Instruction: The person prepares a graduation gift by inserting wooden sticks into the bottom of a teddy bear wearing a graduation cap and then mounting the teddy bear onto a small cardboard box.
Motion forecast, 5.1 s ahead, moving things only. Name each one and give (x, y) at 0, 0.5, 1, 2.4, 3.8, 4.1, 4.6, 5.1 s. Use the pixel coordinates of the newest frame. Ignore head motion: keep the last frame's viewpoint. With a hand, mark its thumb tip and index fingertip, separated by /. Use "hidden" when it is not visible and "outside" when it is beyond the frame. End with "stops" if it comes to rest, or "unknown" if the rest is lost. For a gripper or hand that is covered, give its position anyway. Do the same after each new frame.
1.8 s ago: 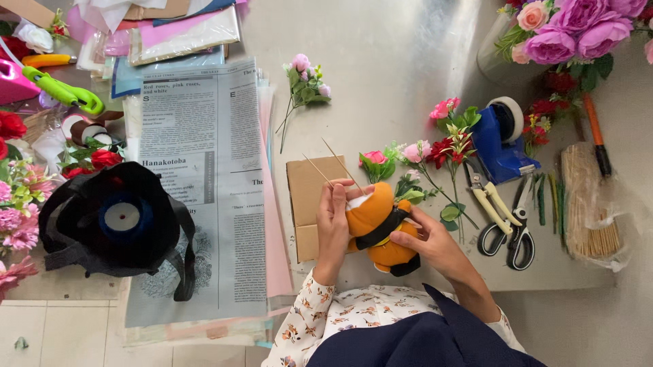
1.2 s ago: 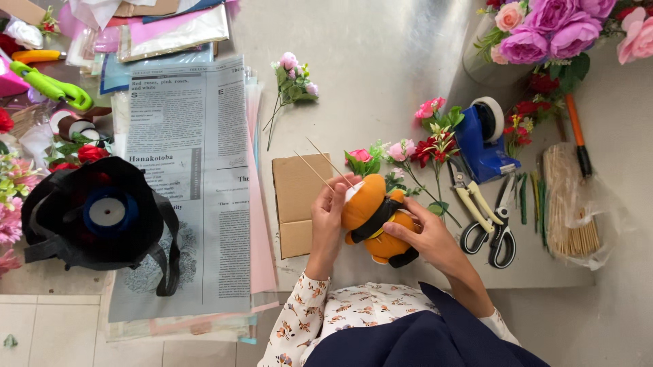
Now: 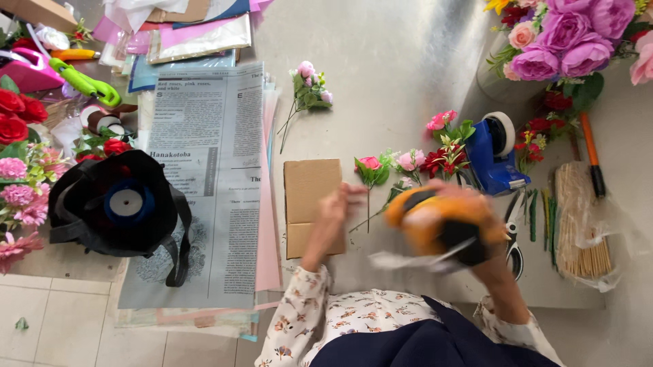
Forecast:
teddy bear with graduation cap on wooden sticks: (444, 224) (506, 179) (459, 189) (395, 49) (338, 39) (341, 46) (329, 66) (327, 59)
small cardboard box with white foam: (310, 204) (316, 207) (313, 188) (328, 192) stops
left hand: (346, 188)/(362, 192) (321, 185)/(286, 172) (311, 204)/(277, 178) (316, 192)/(302, 162) (304, 154)/(316, 148) (305, 157)/(316, 155) (300, 155)/(311, 152) (302, 151)/(315, 151)
right hand: (448, 245)/(445, 210) (505, 197)/(514, 178) (459, 206)/(485, 179) (402, 102)/(414, 44) (333, 159)/(332, 144) (335, 157)/(333, 147) (334, 155)/(332, 149) (334, 152)/(329, 143)

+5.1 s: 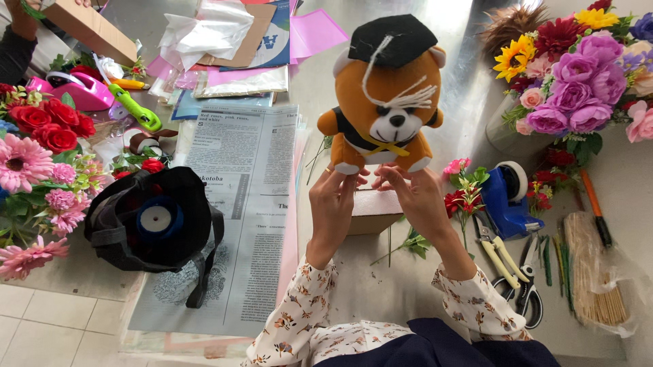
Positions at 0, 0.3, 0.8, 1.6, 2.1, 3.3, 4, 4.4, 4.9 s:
teddy bear with graduation cap on wooden sticks: (386, 98) (395, 98) (400, 101) (402, 102) (396, 102) (386, 104) (379, 102) (379, 106) (386, 110)
left hand: (355, 173)/(366, 175) (355, 172)/(366, 170) (356, 175)/(366, 171) (357, 175)/(368, 170) (356, 175)/(367, 170) (355, 177)/(366, 173) (354, 175)/(365, 178) (354, 176)/(364, 181) (355, 179)/(363, 189)

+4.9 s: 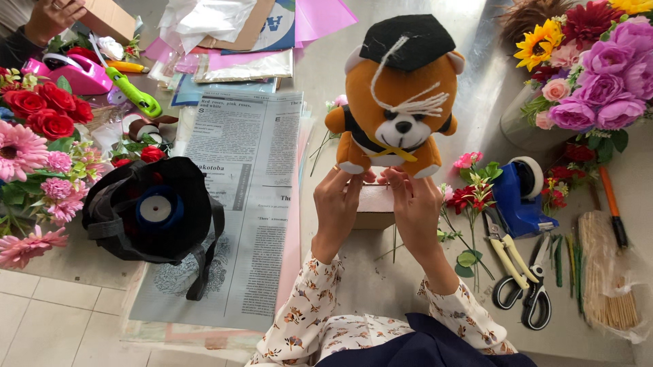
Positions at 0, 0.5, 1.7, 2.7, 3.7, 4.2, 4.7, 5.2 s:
left hand: (362, 174)/(371, 184) (366, 175)/(371, 188) (366, 169)/(370, 171) (369, 172)/(370, 176) stops

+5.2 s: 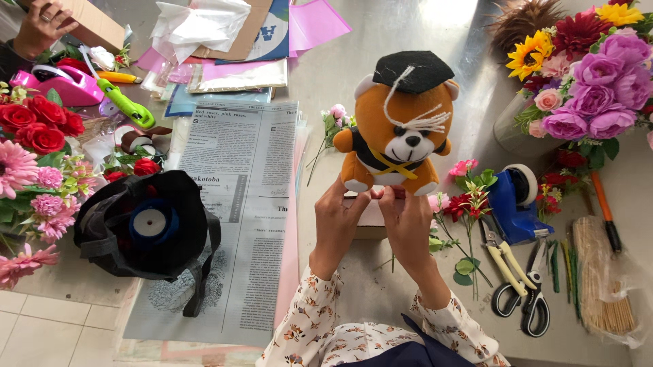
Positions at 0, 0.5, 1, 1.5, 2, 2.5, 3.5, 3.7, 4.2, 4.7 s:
teddy bear with graduation cap on wooden sticks: (400, 124) (400, 126) (401, 128) (394, 124) (399, 124) (399, 124) (390, 127) (384, 120) (387, 123) (376, 132)
left hand: (366, 193)/(365, 192) (368, 194)/(363, 187) (369, 197)/(362, 184) (372, 212)/(359, 201) (377, 245)/(354, 194) (366, 242)/(348, 186) (361, 203)/(361, 205) (351, 196)/(354, 198) (339, 203)/(321, 166) (354, 167)/(355, 139)
right hand: (390, 194)/(393, 186) (390, 195)/(391, 187) (431, 187)/(435, 174) (439, 117)/(447, 107) (414, 220)/(427, 217) (404, 206)/(400, 177) (375, 239)/(381, 190) stops

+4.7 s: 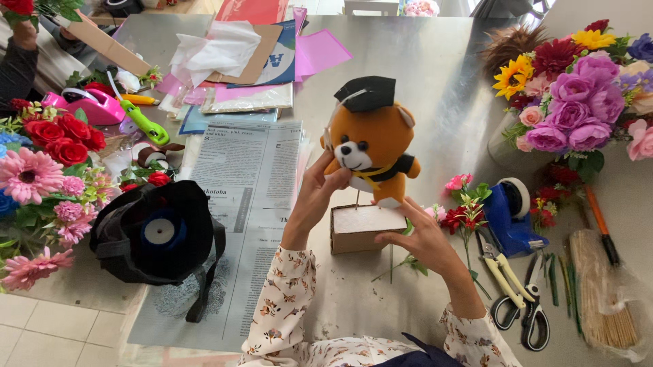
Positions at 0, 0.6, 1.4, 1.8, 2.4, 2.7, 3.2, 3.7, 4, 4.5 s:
teddy bear with graduation cap on wooden sticks: (371, 143) (375, 133) (376, 131) (379, 131) (379, 135) (382, 139) (382, 134) (347, 135) (220, 157) (270, 147)
small cardboard box with white foam: (366, 227) (366, 227) (364, 227) (366, 225) (370, 225) (370, 225) (370, 225) (360, 225) (328, 252) (342, 254)
left hand: (351, 173)/(352, 149) (377, 183)/(356, 143) (374, 190)/(338, 127) (366, 221)/(343, 153) (371, 168)/(345, 117) (343, 123)/(348, 113) (338, 122)/(331, 107) (354, 248)/(332, 213) (313, 266)/(286, 244) (333, 272)/(305, 253)
right hand: (374, 243)/(378, 202) (373, 244)/(376, 203) (371, 244)/(373, 203) (370, 246)/(374, 205) (453, 124)/(443, 99) (425, 99)/(421, 104) (434, 94)/(430, 101) (491, 159)/(480, 163) (494, 262)/(489, 260) (468, 256)/(468, 256)

